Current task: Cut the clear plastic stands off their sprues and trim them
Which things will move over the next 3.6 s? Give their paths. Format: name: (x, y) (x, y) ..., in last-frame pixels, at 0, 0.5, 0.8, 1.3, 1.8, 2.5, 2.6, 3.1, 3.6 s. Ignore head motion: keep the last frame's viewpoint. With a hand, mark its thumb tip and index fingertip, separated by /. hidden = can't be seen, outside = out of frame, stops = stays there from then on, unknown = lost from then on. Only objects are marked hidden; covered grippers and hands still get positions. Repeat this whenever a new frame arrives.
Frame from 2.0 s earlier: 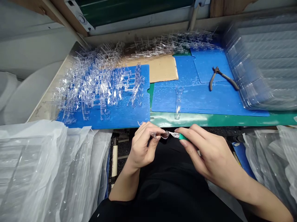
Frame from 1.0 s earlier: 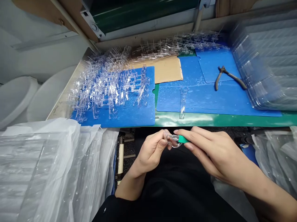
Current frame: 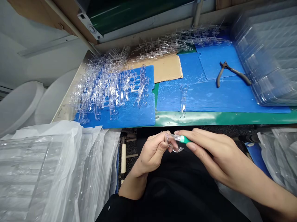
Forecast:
green utility knife: (186, 140) (186, 144) (185, 146) (187, 146) (198, 132) (191, 118) (202, 113) (189, 133) (201, 139)
clear plastic stand: (171, 142) (170, 143) (171, 145) (172, 145) (173, 147) (174, 139) (157, 129) (145, 127) (160, 135)
left hand: (167, 144)/(178, 150) (165, 143)/(175, 149) (165, 144)/(174, 150) (167, 144)/(177, 151) (167, 144)/(178, 152) (166, 136)/(179, 142) (150, 124)/(150, 111) (130, 116)/(117, 109) (176, 144)/(176, 131)
right hand: (189, 143)/(175, 134) (192, 149)/(176, 138) (191, 151)/(173, 140) (191, 153)/(174, 139) (186, 139)/(181, 132) (173, 125)/(176, 133) (181, 118)/(180, 123) (171, 140)/(170, 142) (179, 139)/(182, 144)

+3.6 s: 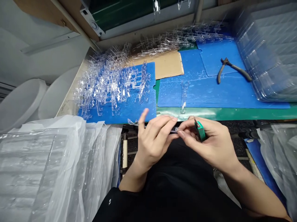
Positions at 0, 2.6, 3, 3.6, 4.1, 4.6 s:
green utility knife: (200, 129) (188, 103) (187, 135) (183, 136) (180, 145) (187, 138)
clear plastic stand: (184, 97) (179, 121) (163, 128) (151, 136) (153, 138) (157, 140)
left hand: (176, 136)/(176, 122) (126, 143)/(128, 134) (163, 127)/(172, 122) (156, 141)/(162, 137) (160, 141)/(163, 142) (162, 143)/(164, 143)
right hand: (179, 130)/(182, 135) (175, 108)/(183, 114) (170, 141)/(177, 140) (181, 139)/(176, 134) (180, 147)/(175, 143) (186, 141)/(182, 137)

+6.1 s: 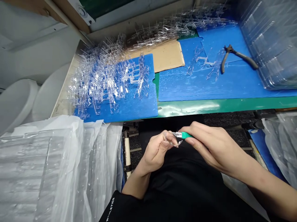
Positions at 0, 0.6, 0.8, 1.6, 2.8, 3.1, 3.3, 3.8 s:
green utility knife: (186, 136) (189, 145) (189, 146) (189, 131) hidden hidden hidden (204, 126)
clear plastic stand: (169, 139) (175, 146) (175, 146) (176, 145) hidden hidden hidden (171, 125)
left hand: (167, 142)/(177, 145) (174, 147)/(180, 152) stops
right hand: (187, 137)/(181, 136) (193, 148)/(185, 143) (192, 148)/(184, 144) (190, 134)/(185, 135) unknown

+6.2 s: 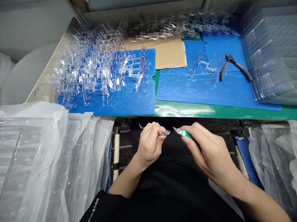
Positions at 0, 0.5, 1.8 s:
green utility knife: (186, 134) (185, 139) (193, 130)
clear plastic stand: (159, 131) (161, 131) (165, 134)
left hand: (164, 136)/(165, 136) (167, 135)/(167, 135) (172, 137)/(171, 139)
right hand: (184, 137)/(178, 132) (183, 143)/(177, 138) (179, 135)/(184, 128)

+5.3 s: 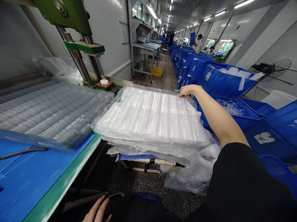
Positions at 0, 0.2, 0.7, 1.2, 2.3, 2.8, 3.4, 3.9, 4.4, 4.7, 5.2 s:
green utility knife: (179, 91) (179, 92) (102, 113) outside outside stops
grey-handled cutting pliers: (16, 154) (16, 154) (16, 154) (16, 154) outside outside outside outside outside outside outside

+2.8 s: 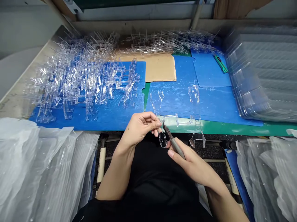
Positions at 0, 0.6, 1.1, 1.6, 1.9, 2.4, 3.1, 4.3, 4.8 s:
grey-handled cutting pliers: (174, 143) (175, 142) (184, 137) (196, 152) (194, 139) (185, 143) (187, 140) (197, 133) (216, 142)
clear plastic stand: (160, 121) (163, 123) (169, 105) stops
clear plastic stand: (196, 116) (201, 119) (201, 102) (208, 105) (193, 104) (185, 117) (189, 118) (192, 107) (191, 108)
clear zigzag plastic sprue: (177, 120) (180, 121) (189, 105) (194, 108) (205, 107) (199, 120) (201, 121) (206, 105) (208, 107)
left hand: (165, 124)/(158, 125) (169, 122)/(162, 126) (172, 101)/(162, 104) (203, 103)/(208, 99) (201, 107)/(188, 109) (192, 125)/(179, 126) (194, 125)/(182, 126) (195, 108)/(183, 111) (197, 101)/(194, 103)
right hand: (168, 150)/(168, 151) (168, 150)/(170, 154) (187, 141)/(187, 146) (204, 162)/(200, 165) (195, 145)/(193, 150) (184, 150)/(183, 153) (187, 147)/(185, 151) (204, 132)/(197, 138) (211, 155)/(206, 162)

